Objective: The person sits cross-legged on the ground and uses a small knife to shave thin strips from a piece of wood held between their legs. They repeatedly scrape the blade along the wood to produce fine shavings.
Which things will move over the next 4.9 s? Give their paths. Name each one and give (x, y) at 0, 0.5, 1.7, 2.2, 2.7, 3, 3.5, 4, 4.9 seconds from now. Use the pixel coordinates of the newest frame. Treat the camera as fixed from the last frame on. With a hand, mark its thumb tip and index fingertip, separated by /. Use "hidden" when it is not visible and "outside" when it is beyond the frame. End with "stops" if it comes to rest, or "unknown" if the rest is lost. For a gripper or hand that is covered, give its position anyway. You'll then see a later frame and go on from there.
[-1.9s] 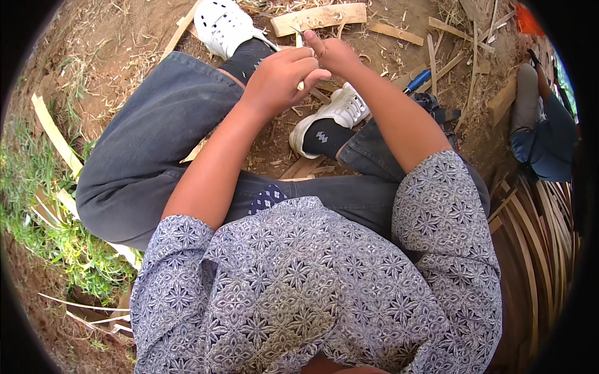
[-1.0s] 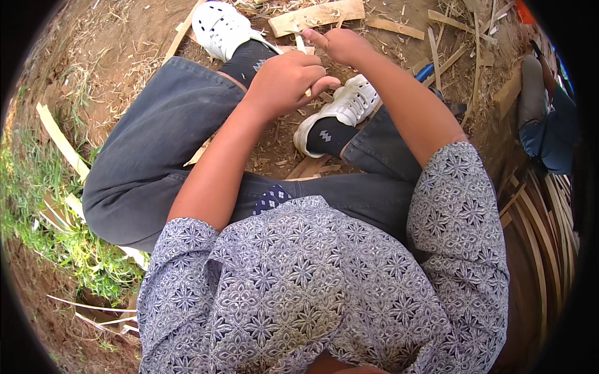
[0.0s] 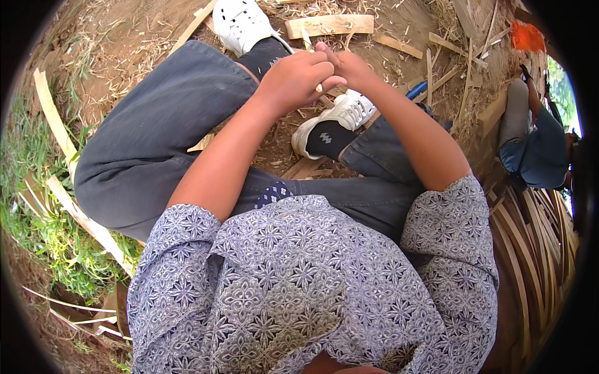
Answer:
left hand: (341, 81)/(321, 77) (342, 79)/(320, 76) (337, 75)/(315, 77) (337, 75)/(315, 76) (336, 73)/(315, 76) (334, 72)/(315, 75) (336, 74)/(314, 75) (335, 72)/(314, 75) (288, 31)/(272, 32)
right hand: (318, 47)/(329, 77) (317, 39)/(328, 67) (304, 42)/(316, 68) (308, 42)/(318, 69) (311, 37)/(322, 62) (310, 39)/(319, 67) (307, 35)/(316, 60) (305, 36)/(316, 59) (326, 37)/(318, 70)

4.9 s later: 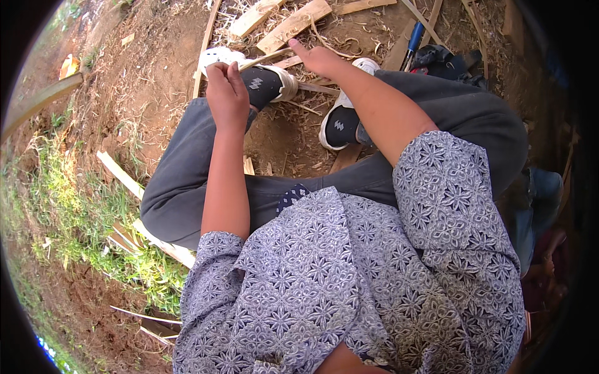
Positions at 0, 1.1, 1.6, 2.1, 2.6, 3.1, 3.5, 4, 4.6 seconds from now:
thin pale bamboo strip: (259, 60) (252, 24) (222, 39) (224, 38) (232, 47) (240, 50) (252, 60) (258, 57) (259, 57)
small knife with wooden handle: hidden (320, 29) (289, 30) (286, 38) (307, 27) (303, 38) (273, 61) (287, 61) (294, 63)
left hand: (233, 62)/(227, 68) (257, 41)/(256, 38) (239, 43)/(235, 43) (196, 34)/(200, 33) (216, 52)/(215, 51) (231, 57)/(228, 57) (253, 78)/(255, 69) (257, 81)/(259, 70) (256, 71)/(256, 66)
right hand: (287, 40)/(311, 68) (296, 19)/(300, 34) (264, 36)/(261, 45) (265, 49)/(267, 50) (285, 20)/(297, 30) (293, 26)/(304, 53) (265, 58)/(294, 76) (276, 55)/(295, 68) (280, 41)/(297, 73)

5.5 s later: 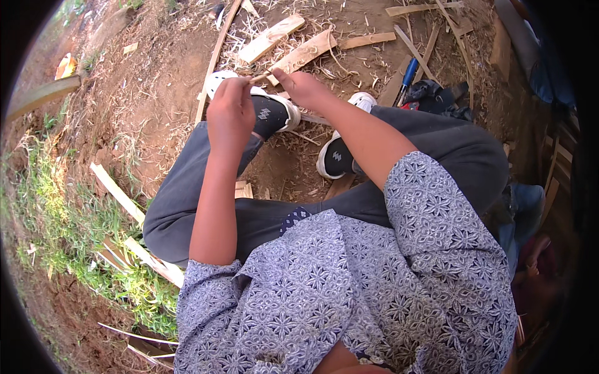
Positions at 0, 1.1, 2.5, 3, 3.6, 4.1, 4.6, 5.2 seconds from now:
thin pale bamboo strip: (257, 79) (285, 90) (274, 84) (276, 86) (274, 89) (279, 88) (274, 89) (271, 88)
small knife with wooden handle: (280, 76) (295, 74) (295, 86) (289, 86) (281, 87) (307, 90) (301, 98) (300, 94)
left hand: (249, 87)/(247, 83) (289, 109)/(284, 102) (271, 94)/(264, 93) (273, 96)/(267, 96) (273, 97)/(270, 93) (284, 110)/(283, 105) (277, 116)/(279, 107) (280, 109)/(276, 107)
right hand: (274, 70)/(287, 92) (280, 72)/(287, 88) (298, 93)/(302, 94) (300, 103)/(303, 101) (286, 101)/(290, 99) (298, 91)/(313, 97) (304, 110)/(310, 108) (328, 105)/(334, 103)

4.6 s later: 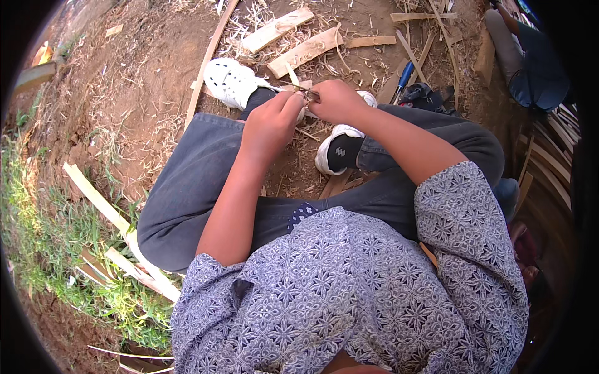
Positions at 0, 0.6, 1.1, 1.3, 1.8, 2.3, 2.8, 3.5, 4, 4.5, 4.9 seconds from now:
small knife with wooden handle: (310, 93) (306, 88) (304, 84) (305, 85) (307, 87) (317, 87) (310, 85) (309, 88) (308, 84) stops
left hand: (296, 109)/(300, 100) (300, 101)/(297, 99) (301, 103)/(300, 100) (304, 100)/(300, 98) (298, 100)/(294, 96) (302, 101)/(298, 99) (303, 108)/(305, 102) (301, 102)/(299, 99) (306, 100)/(300, 97) stops
right hand: (313, 105)/(318, 103) (327, 101)/(331, 99) (303, 98)/(308, 96) (308, 96)/(312, 95) (311, 102)/(311, 98) (323, 97)/(324, 95) (317, 97)/(318, 96) (312, 103)/(319, 100) (313, 95)/(314, 94) (315, 96)/(316, 93) (325, 93)/(328, 91)

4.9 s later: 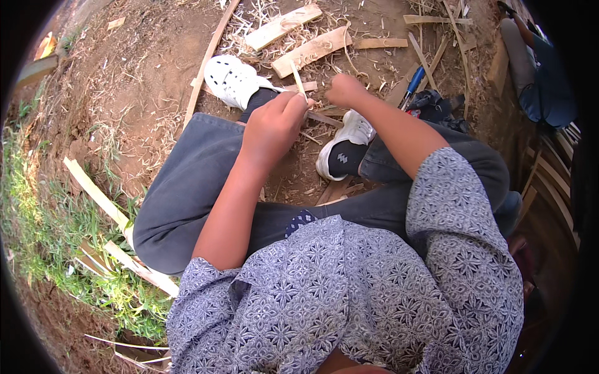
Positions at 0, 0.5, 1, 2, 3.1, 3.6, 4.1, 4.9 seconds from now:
left hand: (309, 107)/(301, 105) (309, 111)/(303, 107) (303, 102)/(300, 99) (306, 110)/(302, 111) (307, 109)/(305, 106) (313, 109)/(304, 107) (307, 120)/(317, 109) (318, 124)/(319, 114)
right hand: (330, 95)/(334, 93) (319, 98)/(319, 95) (331, 96)/(333, 94) (324, 107)/(324, 104) (323, 104)/(322, 101) (313, 92)/(315, 91) (325, 103)/(327, 99) (324, 88)/(325, 84)

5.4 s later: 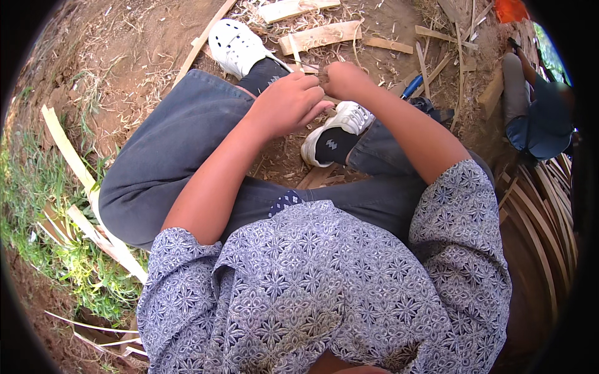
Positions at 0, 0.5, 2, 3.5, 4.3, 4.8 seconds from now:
left hand: (328, 107)/(312, 103) (336, 102)/(324, 101) (340, 100)/(319, 102) (335, 101)/(316, 101) stops
right hand: (328, 86)/(331, 83) (329, 97)/(332, 90) (322, 80)/(323, 78) (318, 89)/(316, 86) (316, 87)/(316, 84) (314, 78)/(315, 76)

